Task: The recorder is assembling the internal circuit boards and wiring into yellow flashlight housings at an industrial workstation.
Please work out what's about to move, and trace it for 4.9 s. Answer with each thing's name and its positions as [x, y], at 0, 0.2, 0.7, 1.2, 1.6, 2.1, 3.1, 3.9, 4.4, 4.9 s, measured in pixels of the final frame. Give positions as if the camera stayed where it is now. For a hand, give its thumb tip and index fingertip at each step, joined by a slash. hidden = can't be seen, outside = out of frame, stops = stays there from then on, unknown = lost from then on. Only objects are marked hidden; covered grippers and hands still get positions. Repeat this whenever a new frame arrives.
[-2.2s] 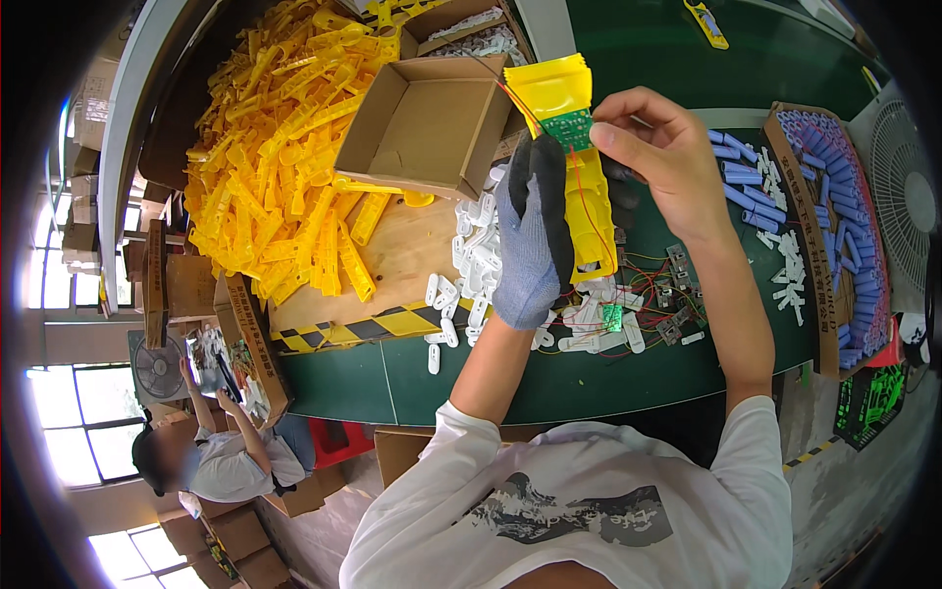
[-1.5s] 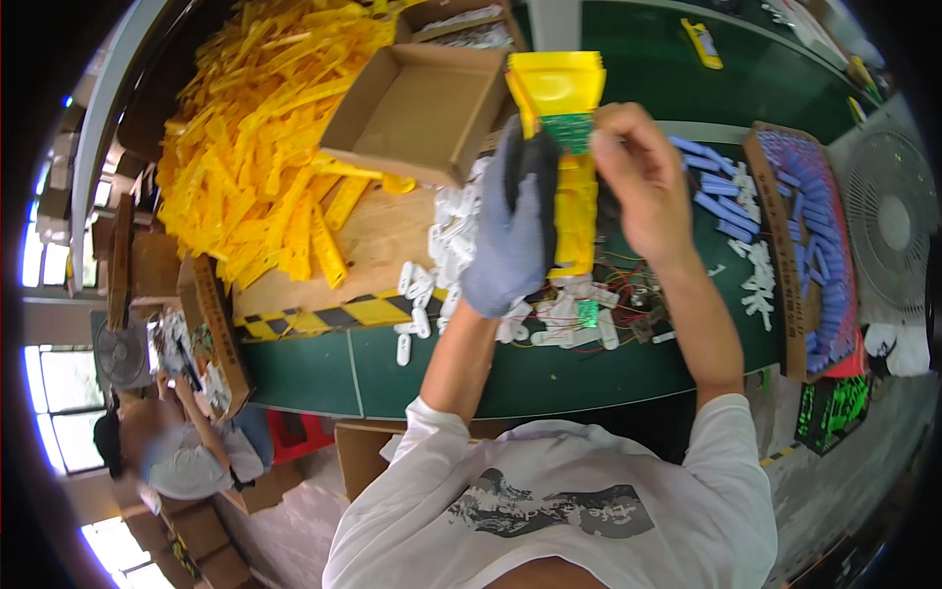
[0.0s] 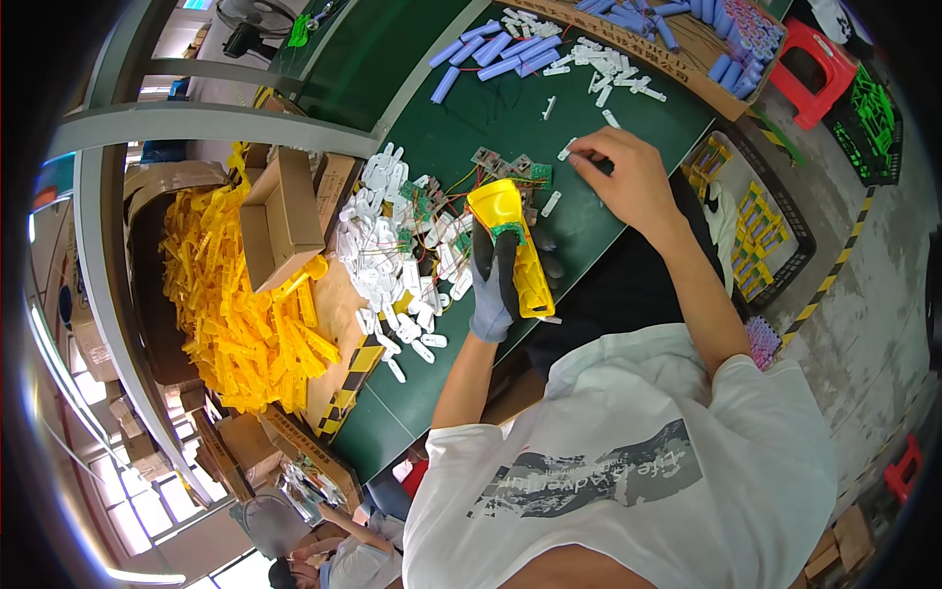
yellow flashlight housing half: [518, 250] [557, 274] [549, 270] [522, 255] [515, 258] [509, 257] [514, 254] [501, 260] [500, 261] [489, 284]
green circuit board with wires: [508, 233] [560, 274] [554, 266] [518, 242] [511, 245] [506, 245] [514, 244] [494, 248] [491, 250] [457, 277]
white oval switch cover: hidden hidden [417, 151] [471, 136] [536, 256] [523, 243] [525, 244] [508, 247] [505, 247] [477, 273]
left hand: [514, 235]/[514, 212] [549, 283]/[544, 240] [553, 276]/[546, 243] [519, 258]/[509, 229] [513, 259]/[502, 236] [512, 262]/[495, 236] [522, 260]/[507, 237] [491, 251]/[493, 237] [488, 254]/[488, 238] [460, 284]/[453, 264]

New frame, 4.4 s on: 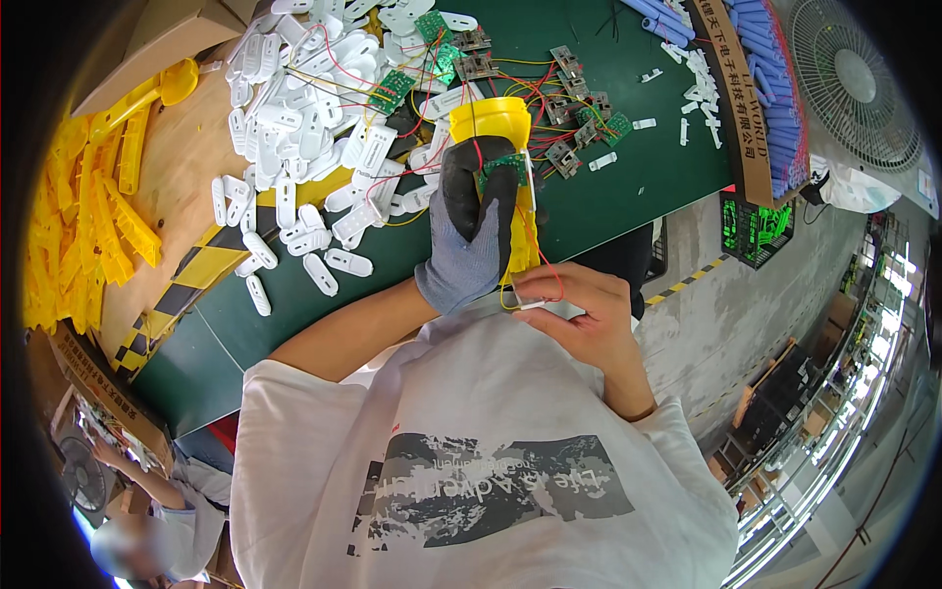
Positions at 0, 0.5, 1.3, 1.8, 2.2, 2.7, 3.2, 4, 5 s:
yellow flashlight housing half: [509, 188] [469, 208] [567, 184] [574, 215] [540, 209] [544, 198] [537, 193] [541, 190] [537, 210]
green circuit board with wires: [503, 168] [453, 186] hidden hidden hidden hidden hidden hidden hidden
white oval switch cover: [530, 177] [488, 195] [566, 153] hidden hidden hidden hidden hidden hidden
purple cylindrical battery: hidden [670, 36] [670, 36] [670, 36] [670, 36] [624, 3] [570, 156] [581, 202] [568, 208]
left hand: [503, 172]/[502, 149] [458, 200]/[451, 163] [591, 242]/[627, 188] [573, 240]/[579, 212] [513, 232]/[531, 206] [531, 220]/[534, 198] [523, 218]/[523, 194] [529, 217]/[532, 194] [527, 222]/[535, 203]
right hand: [522, 311]/[524, 291] [498, 285]/[522, 218] [614, 216]/[604, 186] [599, 256]/[608, 210] [587, 234]/[595, 202] [646, 35]/[631, 20] [588, 175]/[584, 147] [593, 216]/[593, 194] [578, 217]/[587, 202]

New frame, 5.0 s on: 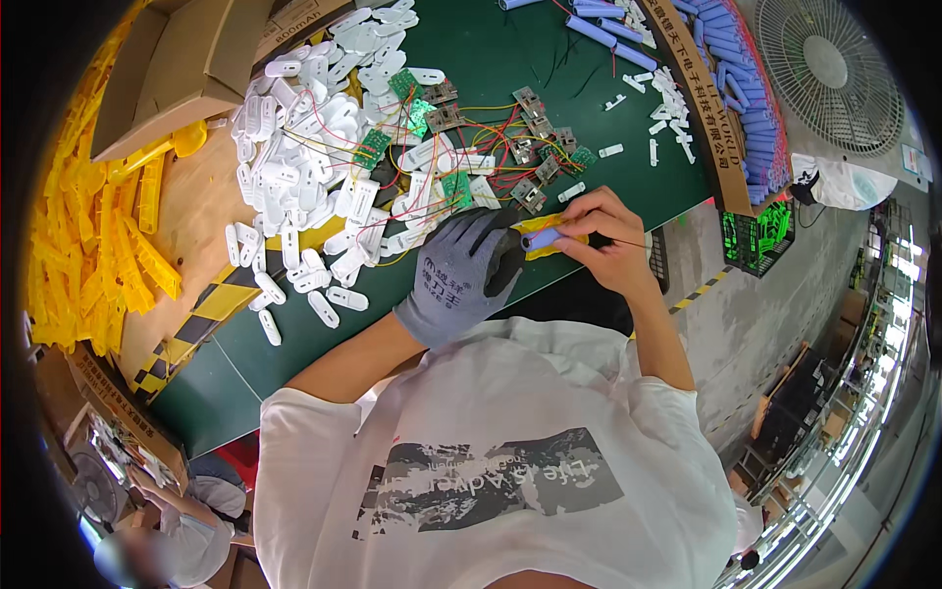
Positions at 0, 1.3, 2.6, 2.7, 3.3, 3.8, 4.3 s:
yellow flashlight housing half: [518, 241] [528, 239] [513, 246] [513, 246] outside outside outside
purple cylindrical battery: [546, 237] [549, 236] [541, 241] [543, 241] [620, 14] outside outside
left hand: [509, 253]/[514, 235] [515, 259]/[522, 233] [511, 264]/[511, 206] [519, 272]/[511, 215] [508, 273]/[505, 217] [533, 282]/[530, 243] [341, 223]/[294, 204]
right hand: [558, 245]/[565, 230] [584, 189]/[591, 183] [573, 250]/[581, 236] [573, 251]/[588, 236] [619, 50]/[649, 53] outside outside

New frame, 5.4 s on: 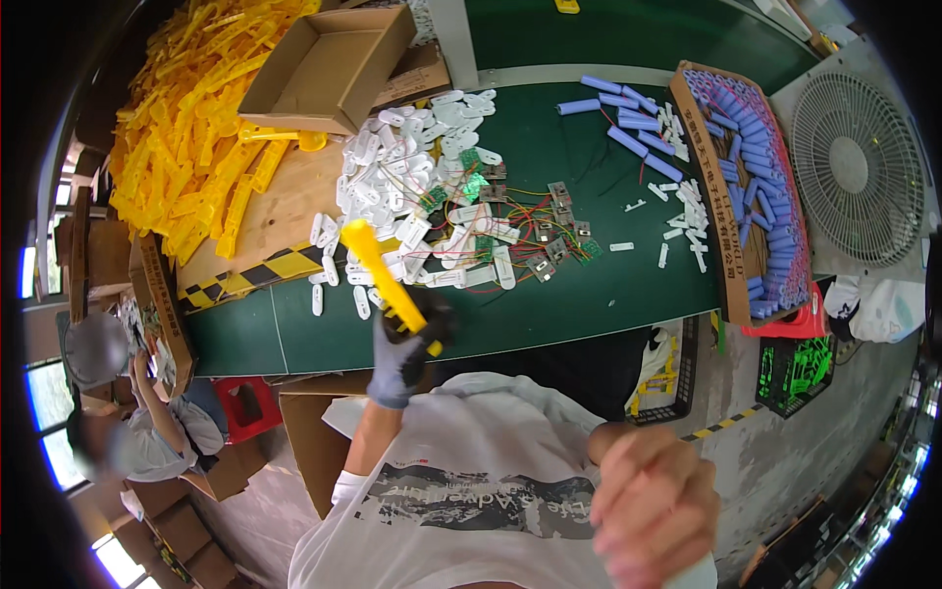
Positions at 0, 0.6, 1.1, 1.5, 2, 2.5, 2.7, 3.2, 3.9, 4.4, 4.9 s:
yellow flashlight housing half: [389, 286] [546, 282] [529, 202] [558, 156] [487, 236] [486, 130] [484, 133] [494, 183] [513, 222] [531, 280] [610, 191]
green circuit board with wires: [590, 249] [634, 234] [690, 311] [642, 343] [636, 303] [585, 330] [557, 344] [556, 336] hidden hidden hidden
left hand: [442, 332]/[422, 299] [572, 329]/[570, 296] [573, 258]/[566, 217] [583, 251]/[586, 199] [562, 316]/[567, 235] [544, 222]/[530, 157] [497, 168]/[535, 146] [529, 214]/[567, 214] [550, 253]/[568, 231] [587, 291]/[602, 257] [606, 258]/[595, 201]
right hand: [626, 517]/[636, 510] [626, 247]/[635, 234] [670, 318]/[696, 298] [619, 356]/[646, 327] [623, 302]/[636, 295] [637, 282]/[604, 294] [593, 280]/[556, 307] [603, 266]/[565, 291] [632, 243]/[596, 268] [656, 245]/[621, 201] [651, 228]/[599, 194]

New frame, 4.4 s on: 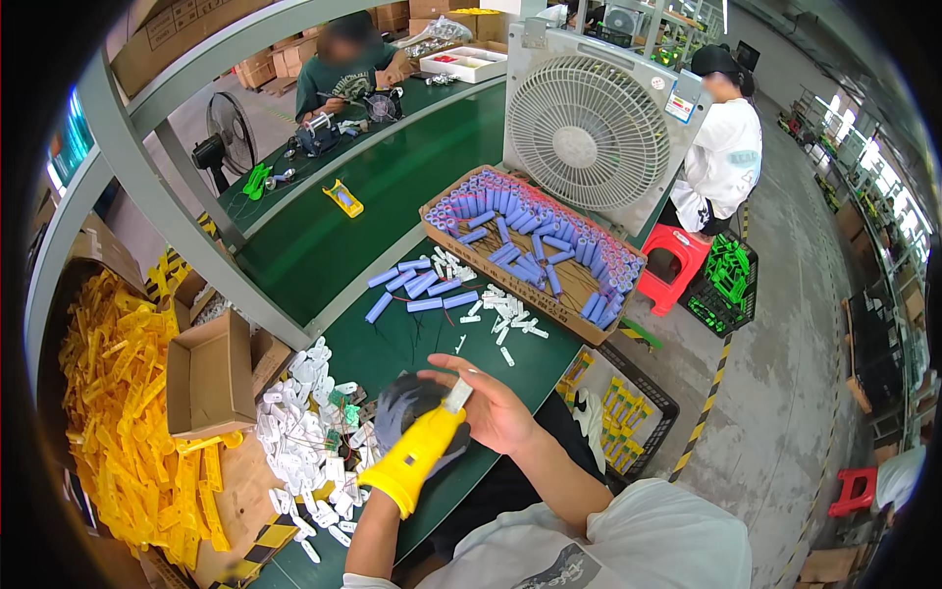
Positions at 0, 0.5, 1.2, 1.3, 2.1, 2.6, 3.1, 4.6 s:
yellow flashlight housing half: [417, 451] [419, 357] [279, 364] [277, 362] [393, 357] [394, 373] [394, 365] [407, 401]
green circuit board with wires: hidden hidden [431, 434] [441, 449] [394, 344] [399, 354] [408, 361] [401, 379]
left hand: [461, 428]/[447, 402] [451, 400]/[417, 370] [323, 362]/[309, 353] [319, 360]/[301, 349] [393, 389]/[375, 349] [376, 371]/[394, 355] [390, 373]/[392, 363] [405, 389]/[397, 357]
right hand: [471, 364]/[433, 355] [462, 356]/[418, 362] [435, 453]/[426, 433] [444, 451]/[432, 427] [393, 326]/[408, 344] [401, 333]/[416, 348] [423, 373]/[414, 359] [333, 354]/[331, 343]

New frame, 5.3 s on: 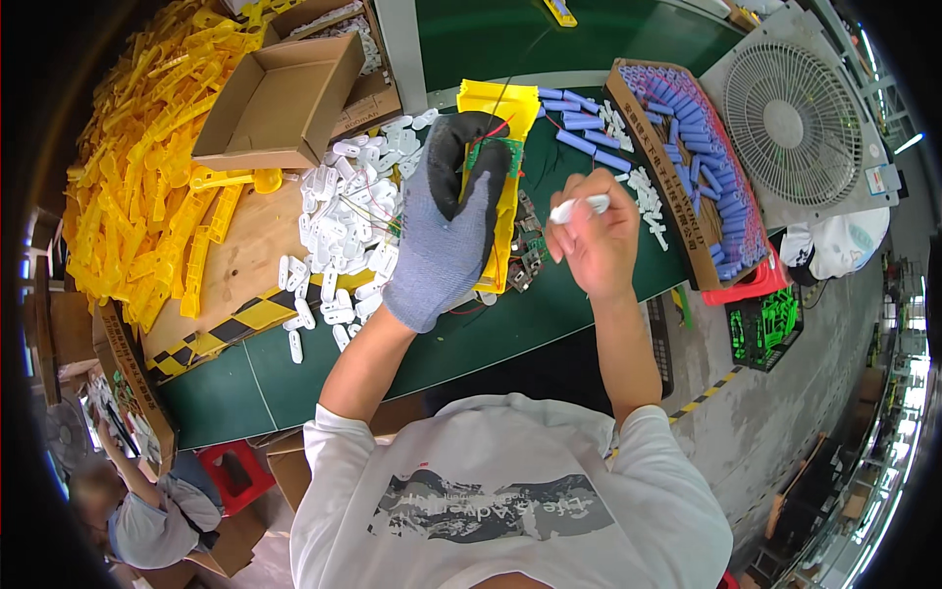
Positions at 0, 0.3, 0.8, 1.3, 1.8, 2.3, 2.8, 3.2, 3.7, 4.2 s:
yellow flashlight housing half: [497, 184] [517, 198] [523, 195] [523, 190] [513, 194] [496, 183] [496, 192] [513, 222] [520, 229] [533, 231]
green circuit board with wires: [500, 156] [523, 172] [530, 174] [532, 176] [523, 182] [513, 179] [497, 167] [522, 191] [530, 200] [543, 207]
white oval switch cover: [580, 208] [575, 196] [555, 208] [553, 184] [540, 187] [528, 188] [532, 178] [559, 187] [561, 200] [574, 204]
left hand: [496, 151]/[495, 140] [523, 170]/[517, 154] [527, 178]/[519, 151] [527, 182]/[523, 160] [523, 194]/[521, 161] [505, 193]/[516, 152] [494, 164]/[498, 143] [524, 180]/[521, 175] [532, 192]/[531, 186] [541, 206]/[534, 193]
right hand: [580, 199]/[566, 209] [569, 195]/[552, 195] [543, 202]/[551, 208] [538, 202]/[545, 165] [530, 210]/[542, 164] [529, 208]/[542, 170] [543, 201]/[539, 169] [537, 212]/[550, 209] [537, 227]/[551, 219] [543, 223]/[559, 219]

